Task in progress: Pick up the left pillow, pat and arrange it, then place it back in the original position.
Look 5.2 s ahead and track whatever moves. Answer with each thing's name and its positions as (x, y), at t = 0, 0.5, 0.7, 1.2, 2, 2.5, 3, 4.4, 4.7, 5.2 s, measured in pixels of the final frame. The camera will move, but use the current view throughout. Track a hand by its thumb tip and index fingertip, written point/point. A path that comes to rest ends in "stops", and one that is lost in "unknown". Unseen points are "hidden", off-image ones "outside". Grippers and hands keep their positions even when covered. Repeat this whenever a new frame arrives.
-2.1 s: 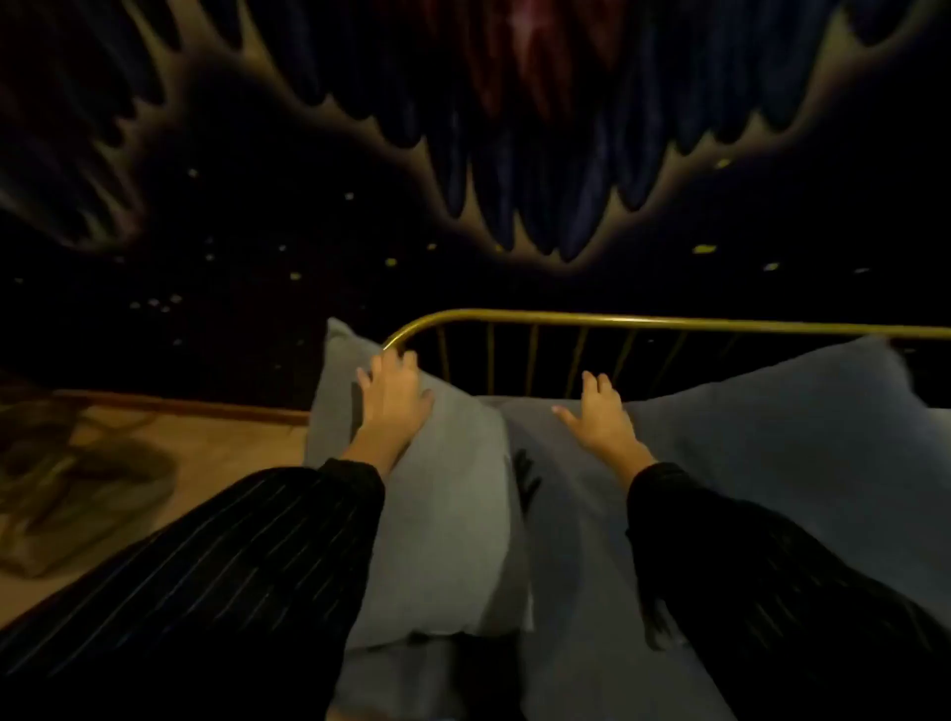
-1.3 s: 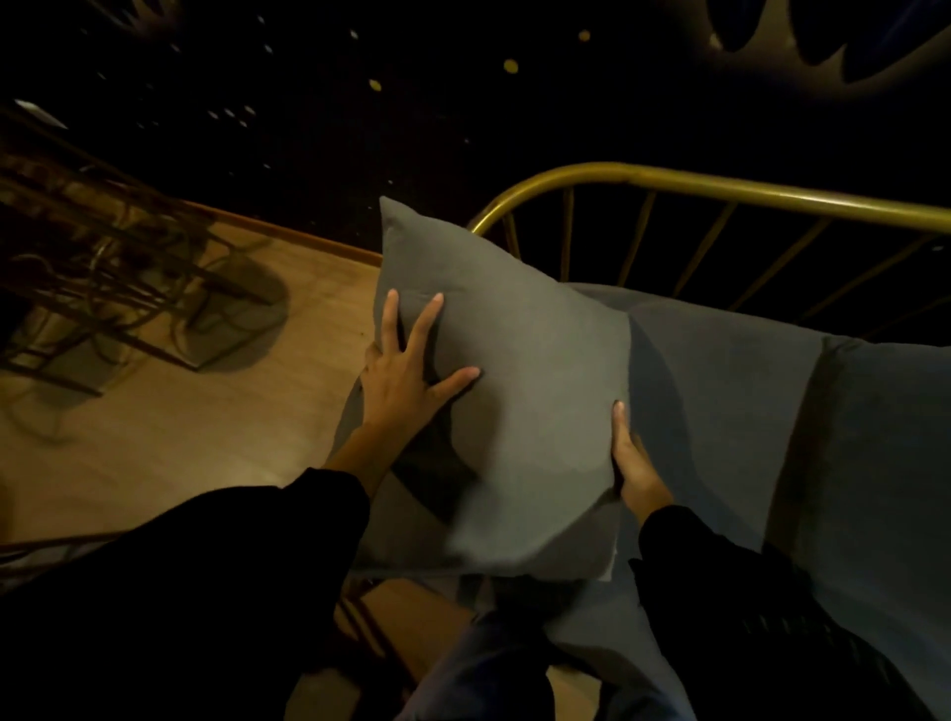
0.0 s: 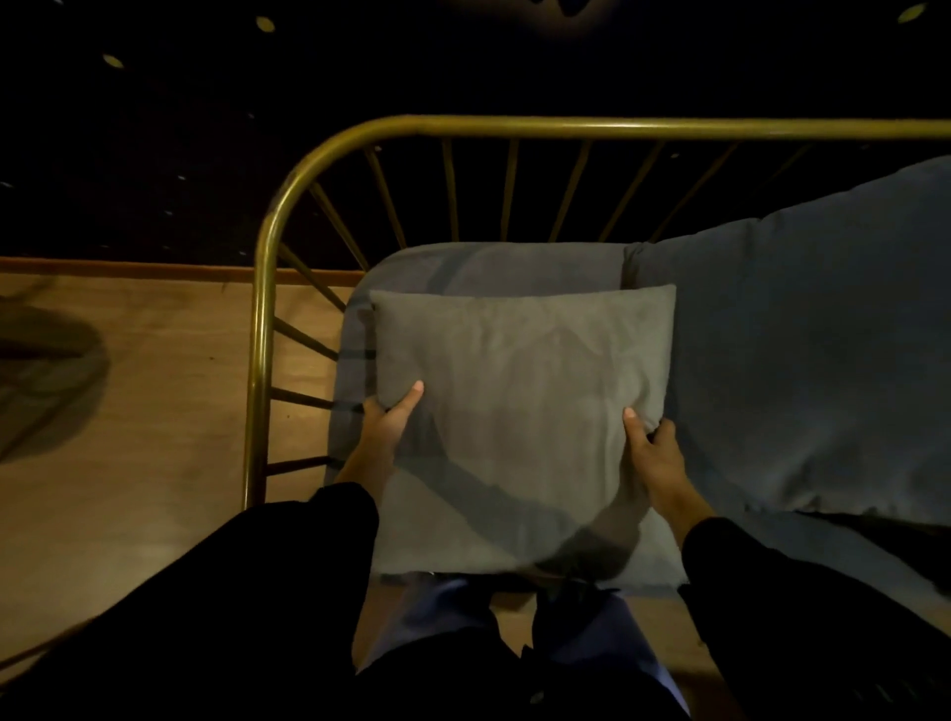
gray square pillow: (520, 428) (526, 433) (553, 416) (553, 416) (553, 416) (553, 416) (553, 416) (553, 416) (516, 429) (526, 479)
blue velvet pillow: (817, 357) (817, 357) (817, 357) (787, 353) (825, 442) (885, 358) outside (533, 156) stops
left hand: (421, 383)/(386, 397) (436, 380)/(400, 369) (592, 321)/(584, 302) (759, 311)/(704, 299) (791, 342)/(731, 295) (826, 307)/(783, 261) outside (414, 339)/(374, 343) (441, 374)/(418, 374) (447, 439)/(399, 431)
right hand: (626, 410)/(646, 422) (658, 415)/(658, 431) (849, 338)/(871, 332) outside outside outside outside (625, 313)/(670, 313) (606, 374)/(637, 372) (620, 443)/(651, 427)

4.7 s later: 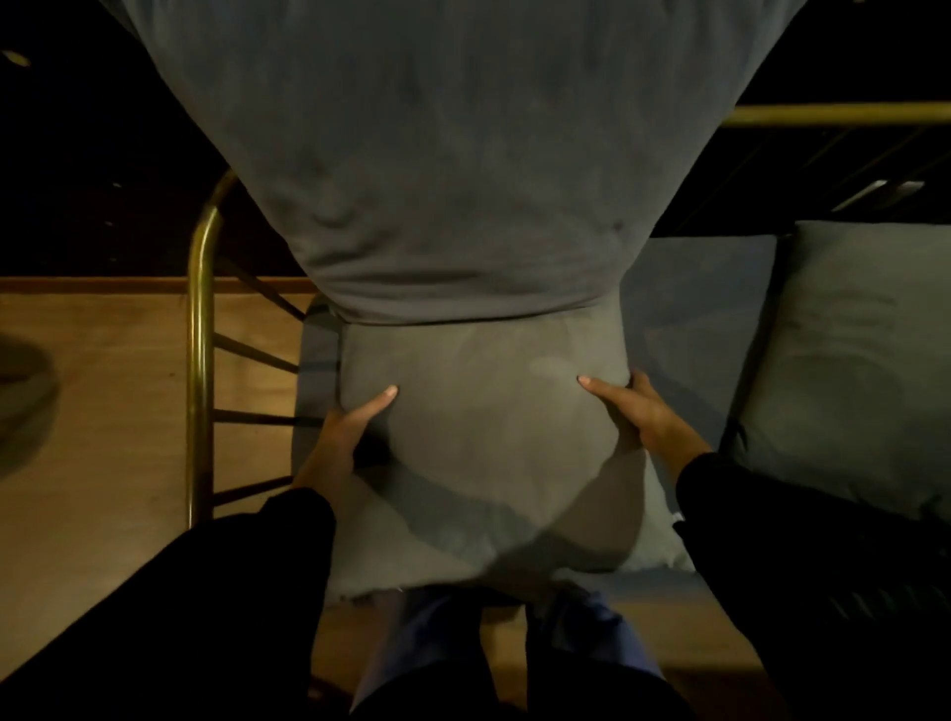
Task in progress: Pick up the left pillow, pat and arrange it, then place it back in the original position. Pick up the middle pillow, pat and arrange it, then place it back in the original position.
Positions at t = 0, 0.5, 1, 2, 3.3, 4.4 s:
gray square pillow: (487, 439) (501, 491) (506, 453) stops
blue velvet pillow: (468, 134) (468, 134) (487, 171) (486, 222) stops
gray square pillow: (862, 364) (862, 364) (862, 364) (862, 364) (925, 377) (838, 462)
left hand: (402, 387)/(381, 387) (412, 456)/(363, 448) (366, 203)/(321, 184) (457, 272)/(418, 287) (915, 301)/(827, 299) (852, 446)/(772, 424)
right hand: (577, 378)/(610, 373) (594, 450)/(627, 430) (597, 212)/(647, 178) (648, 256)/(661, 258) outside outside

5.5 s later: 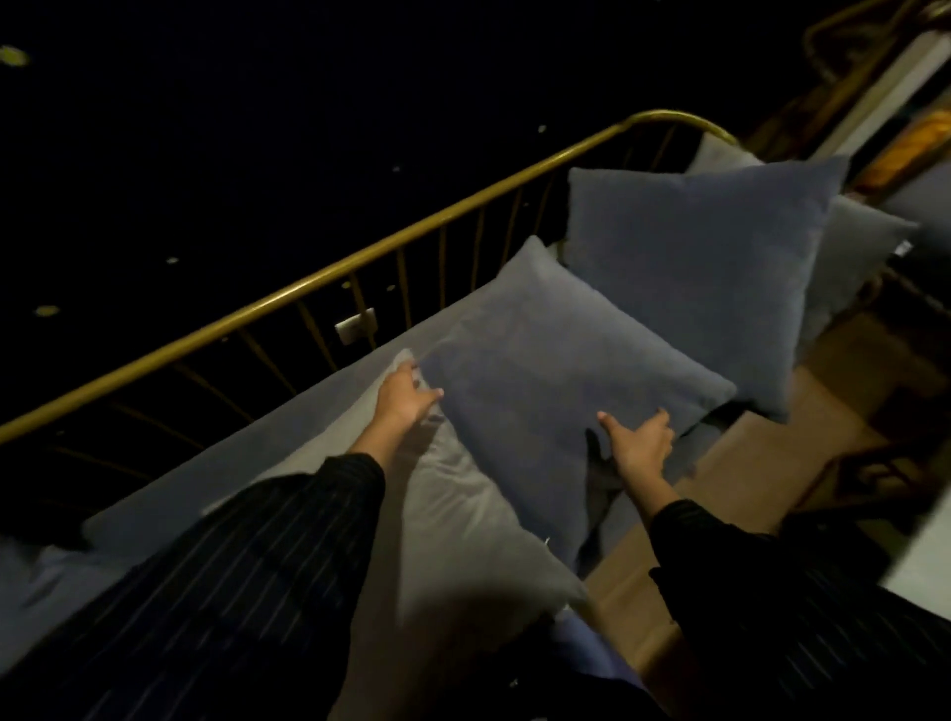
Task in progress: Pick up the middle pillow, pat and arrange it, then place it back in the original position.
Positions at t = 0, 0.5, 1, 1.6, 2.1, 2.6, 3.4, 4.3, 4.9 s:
gray square pillow: (423, 543) (423, 543) (423, 543) (423, 543) (423, 543) (423, 543) (458, 572) (467, 555) (467, 555)
blue velvet pillow: (557, 387) (563, 373) (571, 365) (527, 193) (257, 282) (296, 324) (335, 317) (359, 330) (328, 341)
left hand: (439, 395)/(413, 368) (527, 312)/(491, 301) (525, 317)/(490, 297) (418, 204)/(357, 173) (154, 377)/(68, 345) (229, 410)/(170, 420) (355, 561)/(348, 577) (301, 393)/(249, 382) (274, 440)/(231, 473)
right hand: (593, 416)/(650, 418) (591, 419)/(657, 451) (599, 405)/(659, 434) (598, 232)/(691, 190) (366, 277)/(394, 202) (397, 335)/(419, 314) (473, 471)/(489, 456) (433, 326)/(442, 292) (423, 354)/(449, 330)

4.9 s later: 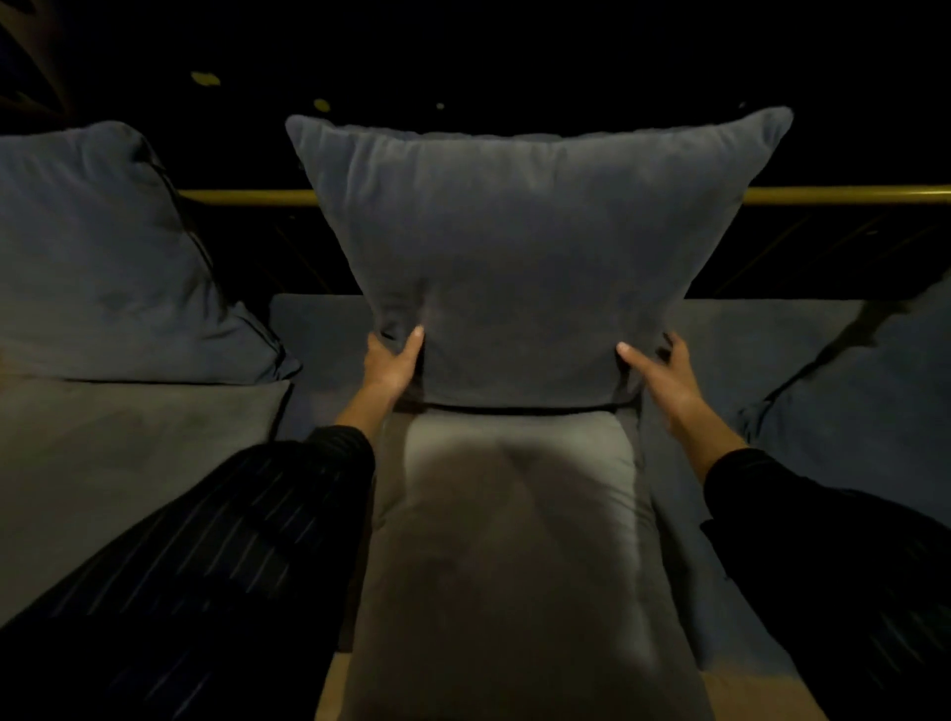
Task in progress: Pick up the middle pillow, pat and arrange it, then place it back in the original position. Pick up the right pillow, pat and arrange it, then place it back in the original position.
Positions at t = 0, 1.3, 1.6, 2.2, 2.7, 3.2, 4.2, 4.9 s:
gray square pillow: (513, 557) (518, 518) stops
blue velvet pillow: (528, 268) (517, 239) (516, 250) (512, 249) (478, 202) stops
blue velvet pillow: (877, 416) (877, 416) (877, 416) (877, 416) (877, 416) outside outside (527, 435)
left hand: (424, 334)/(377, 337) (408, 409)/(384, 387) (411, 320)/(392, 277) (431, 307)/(397, 310) (843, 374)/(853, 383) outside/(922, 340) outside (533, 460)/(402, 453)
right hand: (615, 347)/(659, 335) (621, 433)/(644, 389) (606, 331)/(644, 276) (615, 307)/(666, 284) outside outside outside (728, 485)/(786, 375)

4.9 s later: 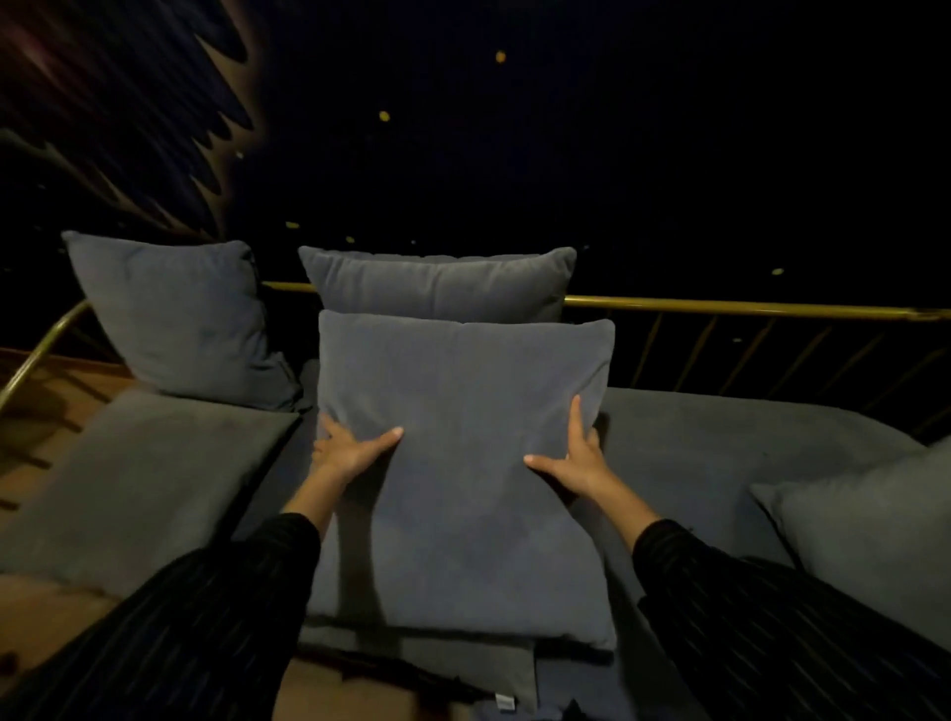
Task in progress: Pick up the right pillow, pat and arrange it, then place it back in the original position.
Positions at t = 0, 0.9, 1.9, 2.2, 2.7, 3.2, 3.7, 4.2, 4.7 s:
blue velvet pillow: (464, 476) (374, 469) (374, 469) (374, 469) (374, 469) (374, 469) (454, 474) (450, 469) (645, 326)
gray square pillow: (877, 535) outside outside outside outside (800, 457) stops
left hand: (399, 422)/(332, 421) outside/(904, 459) (805, 471)/(737, 480) (749, 541)/(692, 561) (730, 560)/(685, 571) (661, 442)/(660, 425) (399, 412)/(341, 411) (381, 392)/(360, 407) (651, 285)/(615, 265)
right hand: (521, 454)/(579, 395) outside outside outside (938, 631)/outside (762, 505)/(766, 475) (543, 445)/(594, 412) (567, 430)/(590, 406) (859, 323)/(882, 286)

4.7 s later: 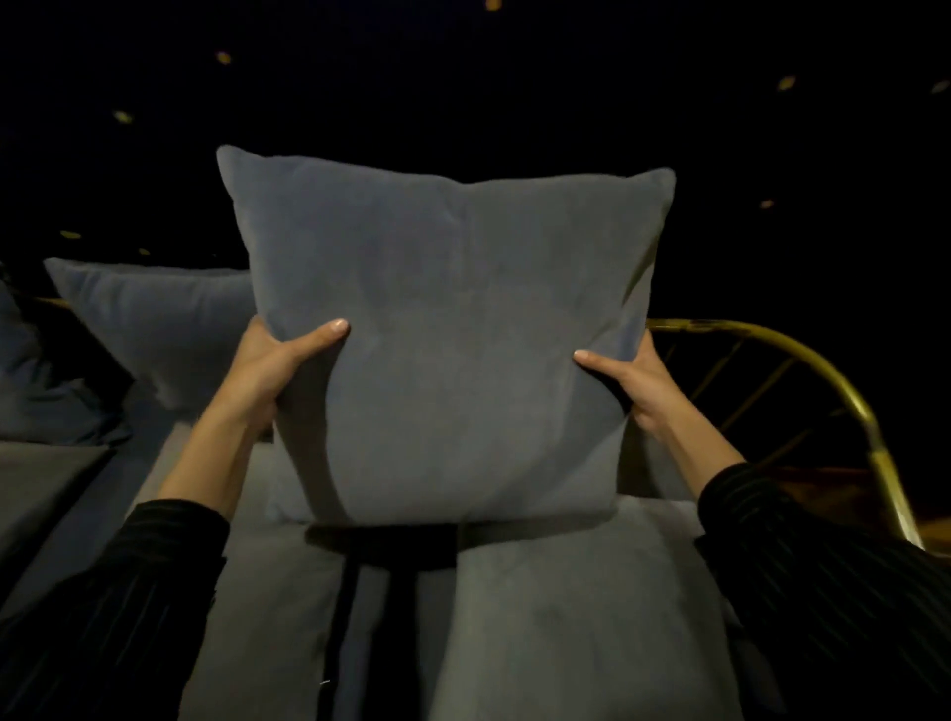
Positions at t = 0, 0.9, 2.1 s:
blue velvet pillow: (453, 342) (574, 379) (598, 357)
left hand: (343, 321)/(320, 296) (518, 366)/(485, 342) (532, 488)/(482, 492)
right hand: (570, 352)/(612, 309) (688, 394)/(726, 361) (665, 507)/(698, 507)

